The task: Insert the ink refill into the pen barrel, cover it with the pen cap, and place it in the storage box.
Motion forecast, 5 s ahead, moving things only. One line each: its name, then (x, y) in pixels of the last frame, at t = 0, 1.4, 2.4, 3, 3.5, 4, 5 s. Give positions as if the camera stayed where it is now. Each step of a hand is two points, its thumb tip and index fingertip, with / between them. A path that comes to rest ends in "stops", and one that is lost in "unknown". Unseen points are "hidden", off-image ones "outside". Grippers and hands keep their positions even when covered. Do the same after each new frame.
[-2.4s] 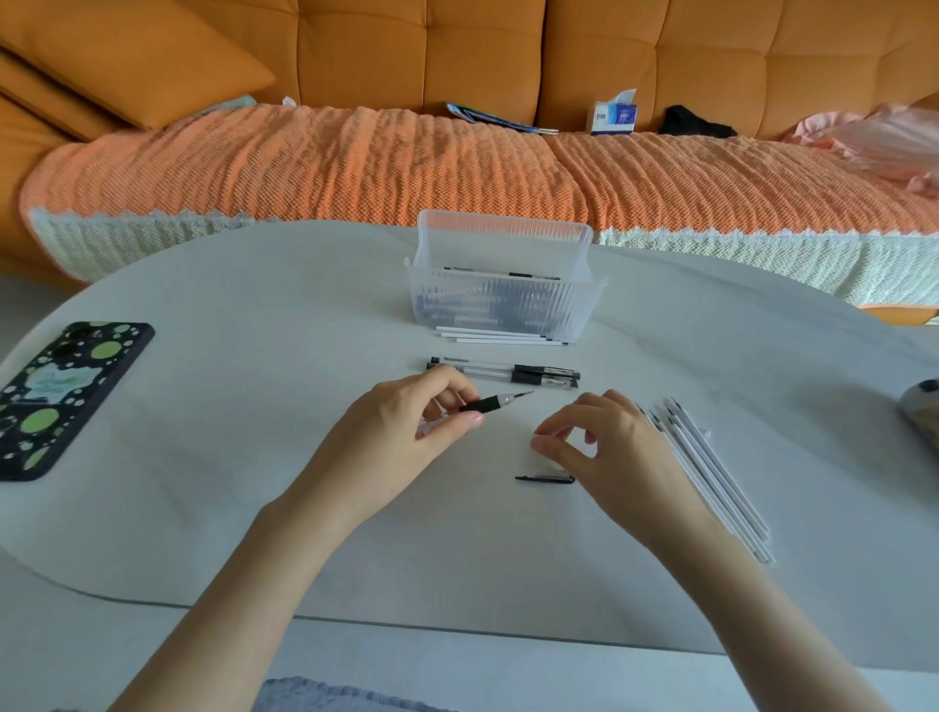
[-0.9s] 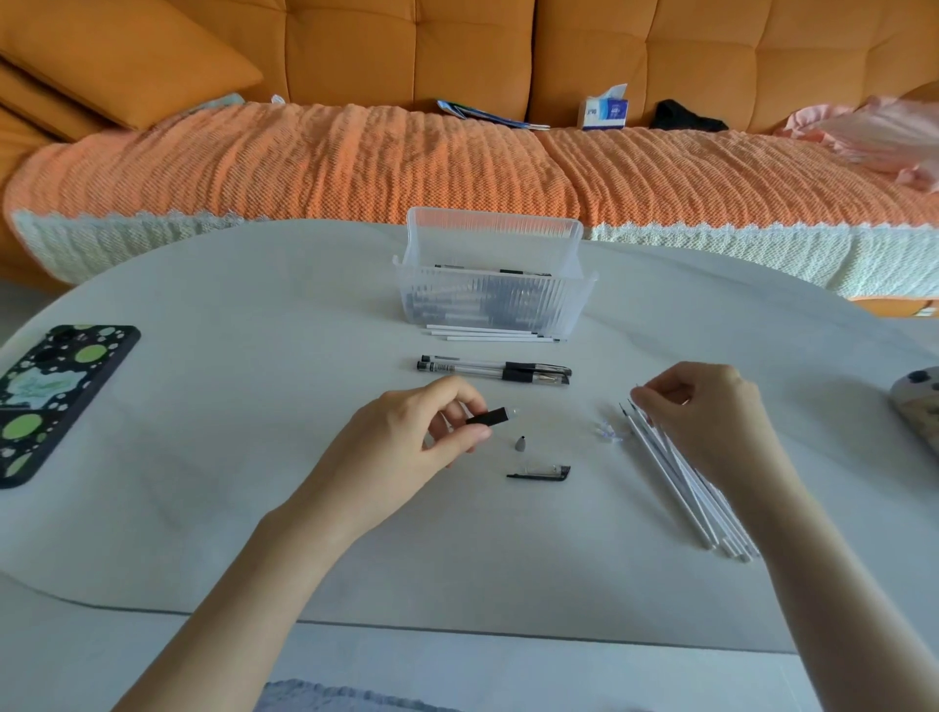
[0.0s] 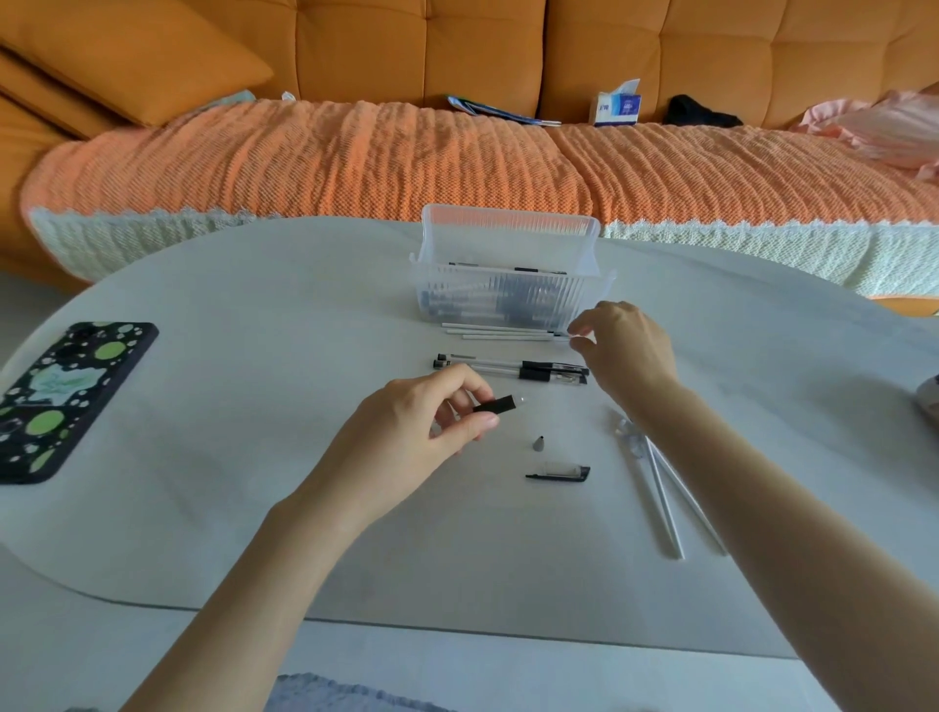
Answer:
clear pen barrel with black grip: (472, 411) (419, 376) (403, 383) (467, 425) (458, 433) stops
white ink refill: (508, 335) (544, 362) (530, 384) (523, 414) hidden hidden hidden
left hand: (496, 418)/(491, 409) (441, 383)/(436, 371) (434, 395)/(431, 381) (500, 431)/(526, 407) (525, 430)/(517, 425) (528, 427)/(521, 426) (525, 419)/(520, 439)
right hand: (580, 327)/(571, 321) (623, 381)/(616, 383) (626, 385)/(611, 392) (534, 414)/(525, 389) (541, 407)/(533, 422) (535, 414)/(532, 431) (539, 419)/(537, 436)

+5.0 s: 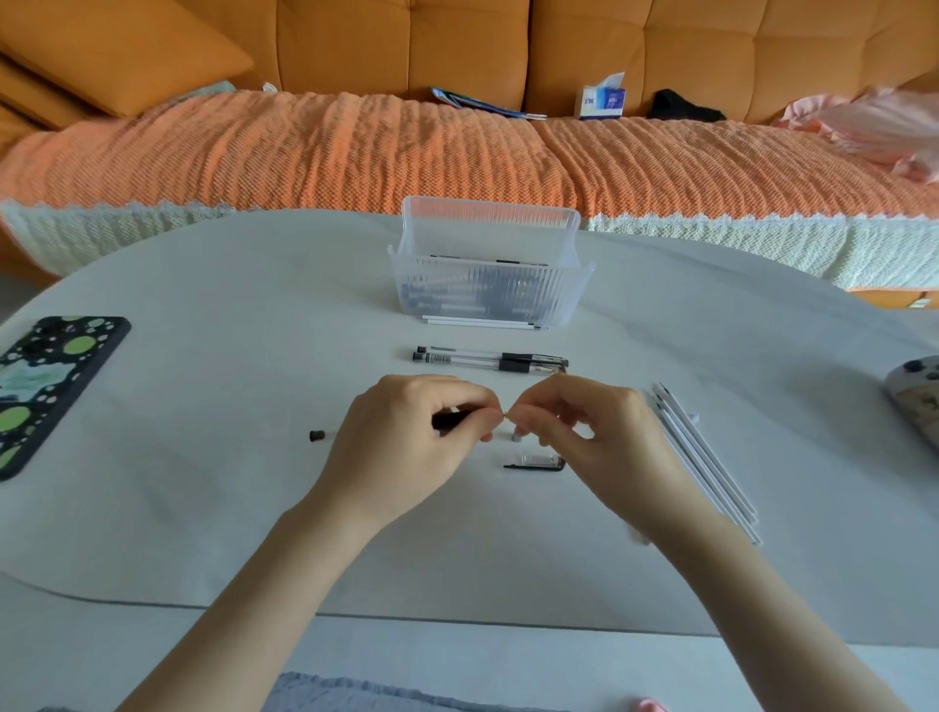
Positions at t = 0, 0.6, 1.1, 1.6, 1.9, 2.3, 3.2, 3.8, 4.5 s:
clear pen barrel with black grip: (436, 421) (413, 413) (432, 422) (423, 420) (422, 419) (425, 418) (437, 419) stops
silver pen nose cone: (517, 434) (517, 434) (517, 434) (517, 434) (515, 422) (515, 404) (498, 405) (506, 416) (508, 418)
left hand: (500, 409)/(496, 429) (469, 397)/(468, 410) (488, 421)/(486, 421) (466, 422)/(483, 411) (466, 424)/(476, 398) (473, 427)/(477, 411) (491, 427)/(486, 404) (491, 427)/(491, 412) (489, 435)/(494, 413)
right hand: (514, 409)/(512, 426) (565, 400)/(560, 405) (576, 425)/(570, 421) (516, 435)/(508, 414) (519, 423)/(509, 420) (510, 408)/(510, 400) (505, 403)/(497, 408) (508, 399)/(508, 431) (508, 412)/(510, 425)

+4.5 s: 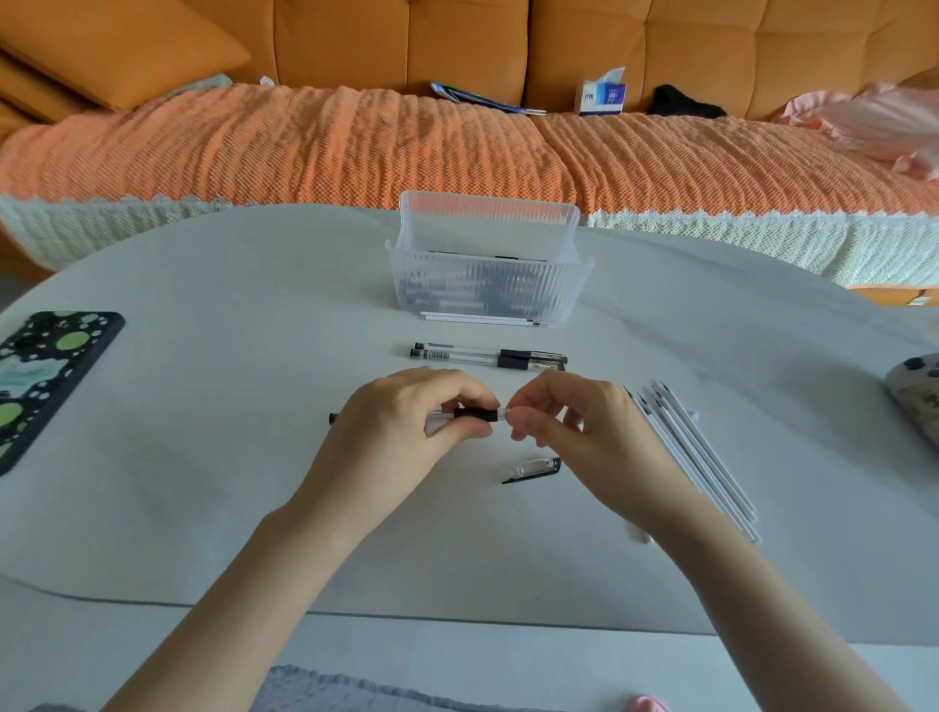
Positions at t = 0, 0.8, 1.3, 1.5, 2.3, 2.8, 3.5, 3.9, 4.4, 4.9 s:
clear pen barrel with black grip: (440, 415) (411, 392) (418, 400) (429, 406) (438, 409) (451, 244) hidden hidden hidden hidden
clear pen cap with black clip: (533, 470) (533, 470) (540, 394) (526, 401) (516, 406) (513, 234) hidden hidden hidden hidden
silver pen nose cone: (506, 415) (494, 382) (504, 392) hidden hidden hidden hidden hidden hidden hidden
clear pen barrel with black grip: (480, 357) (480, 357) (480, 357) (480, 357) (480, 357) (480, 357) (480, 357) (474, 352) (474, 384) (465, 419)
clear pen cap with black clip: (546, 364) (546, 364) (546, 364) (546, 364) (546, 364) (546, 364) (546, 364) (527, 358) (521, 396) (524, 410)
left hand: (487, 433)/(492, 410) (441, 400)/(447, 395) (452, 408)/(461, 396) (460, 417)/(469, 405) (464, 415)/(473, 420) (454, 252)/(467, 237) (529, 279)/(536, 278) (493, 373)/(507, 346) (491, 393)/(494, 385) (518, 423)/(505, 417)
right hand: (506, 410)/(508, 423) (529, 474)/(528, 449) (543, 403)/(547, 391) (534, 407)/(537, 395) (521, 415)/(522, 398) (538, 400)/(535, 404) (553, 390)/(549, 396) (555, 392)/(550, 397) (541, 401)/(541, 390) (529, 416)/(518, 418)

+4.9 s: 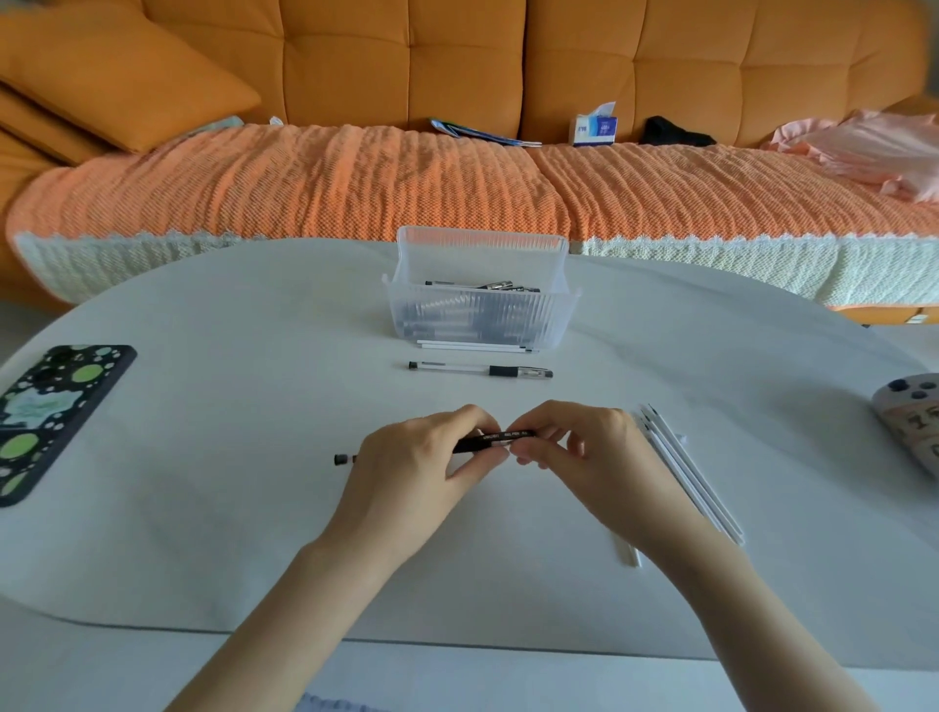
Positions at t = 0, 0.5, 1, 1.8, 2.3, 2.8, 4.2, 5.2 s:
clear pen barrel with black grip: (453, 446) (438, 449) (435, 450) (443, 441) (438, 441) (441, 442) (445, 429) (449, 439)
clear pen cap with black clip: (512, 436) (505, 436) (491, 470) (503, 475) stops
silver pen nose cone: hidden hidden (488, 448) (497, 439) (501, 435) (507, 434) (521, 441) (521, 441)
white ink refill: hidden hidden hidden hidden hidden hidden (505, 409) (667, 480)
left hand: (506, 449)/(494, 443) (503, 456)/(472, 451) (468, 455)/(458, 440) (480, 442)/(484, 444) (487, 449)/(479, 423) (480, 455)/(468, 430) (478, 430)/(470, 425) (474, 442)/(469, 439)
right hand: (518, 442)/(507, 444) (518, 444)/(511, 446) (499, 464)/(500, 437) (506, 440)/(502, 441) (506, 434)/(505, 434) (510, 435)/(509, 433) (510, 414)/(506, 414) (624, 409)/(624, 418)

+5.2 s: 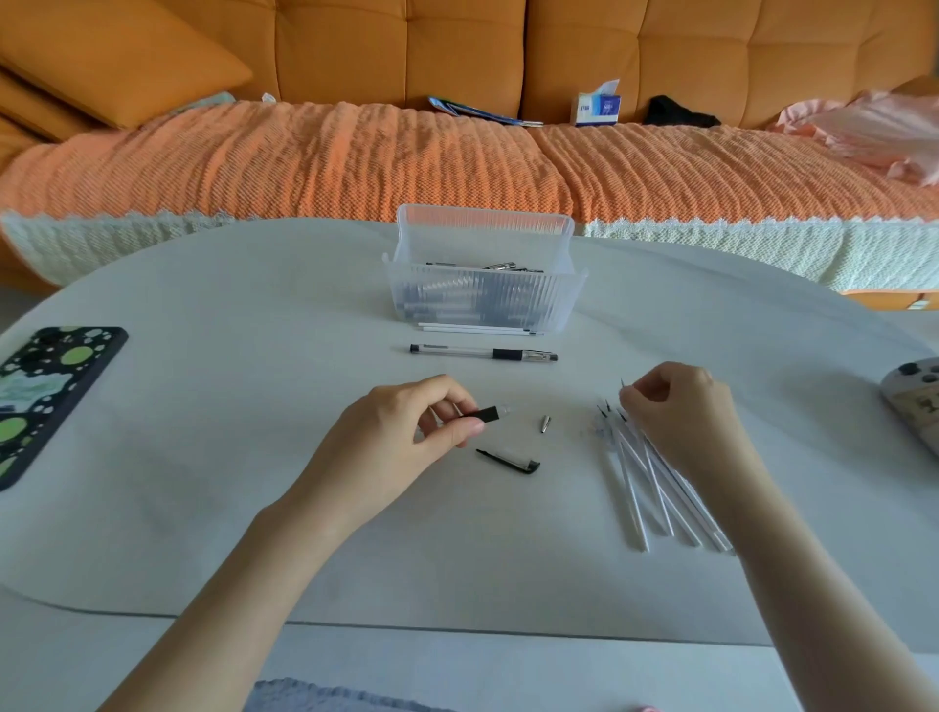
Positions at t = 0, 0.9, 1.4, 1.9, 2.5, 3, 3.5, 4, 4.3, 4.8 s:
clear pen barrel with black grip: (455, 421) (443, 409) (444, 409) (440, 408) (409, 375) (398, 375) (398, 390) (431, 415) (426, 428) (426, 422)
white ink refill: (477, 330) (475, 330) (478, 335) (479, 331) (486, 352) (494, 351) (505, 378) (487, 395) hidden hidden
left hand: (480, 426)/(474, 422) (471, 412)/(463, 410) (471, 412)/(463, 410) (467, 411)/(459, 409) (429, 374)/(429, 367) (421, 372)/(432, 359) (430, 397)/(441, 381) (460, 418)/(492, 394) (487, 427)/(490, 419) (486, 410)/(484, 408)
right hand: (632, 393)/(632, 402) (545, 325)/(529, 324) (547, 329)/(541, 334) (540, 327)/(542, 335) (570, 360)/(553, 356) (591, 358)/(576, 360) (586, 368)/(569, 367) (530, 388)/(512, 371) (504, 403)/(499, 418) (504, 407)/(502, 424)

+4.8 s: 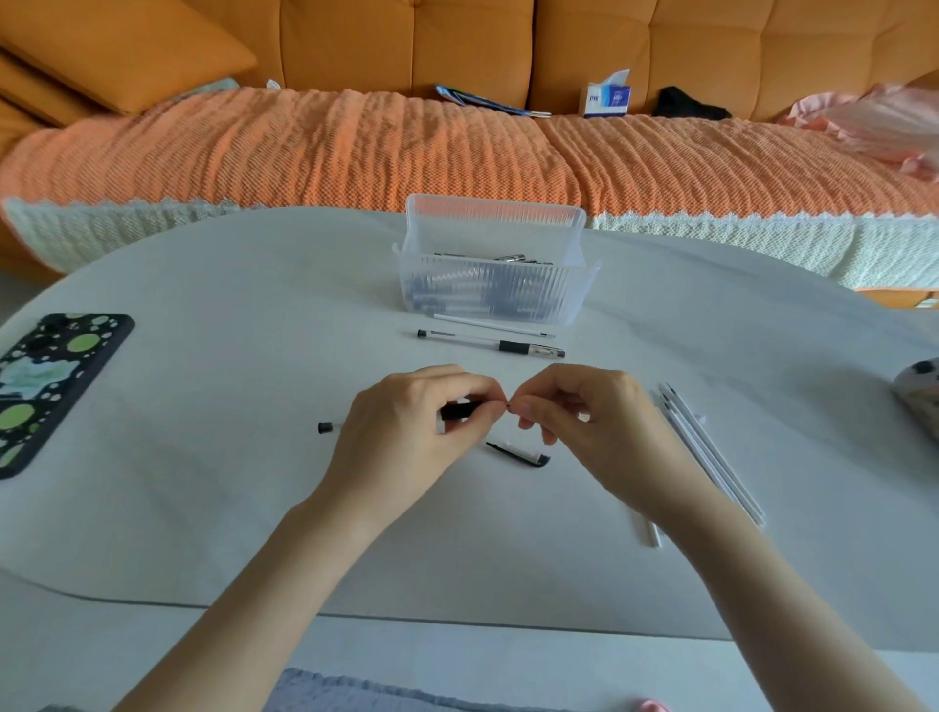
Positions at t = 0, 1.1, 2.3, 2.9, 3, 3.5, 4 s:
silver pen nose cone: (552, 416) (552, 416) (555, 428) (520, 404) (519, 406) (501, 414) (502, 412)
left hand: (500, 403)/(497, 401) (479, 402)/(479, 406) (474, 407)/(483, 402) (491, 420)/(488, 410) (489, 418)/(490, 409) (493, 426)/(499, 401) (494, 427)/(491, 398)
right hand: (517, 400)/(514, 417) (558, 391)/(568, 398) (552, 434)/(552, 433) (519, 409)/(518, 405) (516, 408)/(516, 406) (507, 405)/(503, 422) (505, 401)/(504, 422)

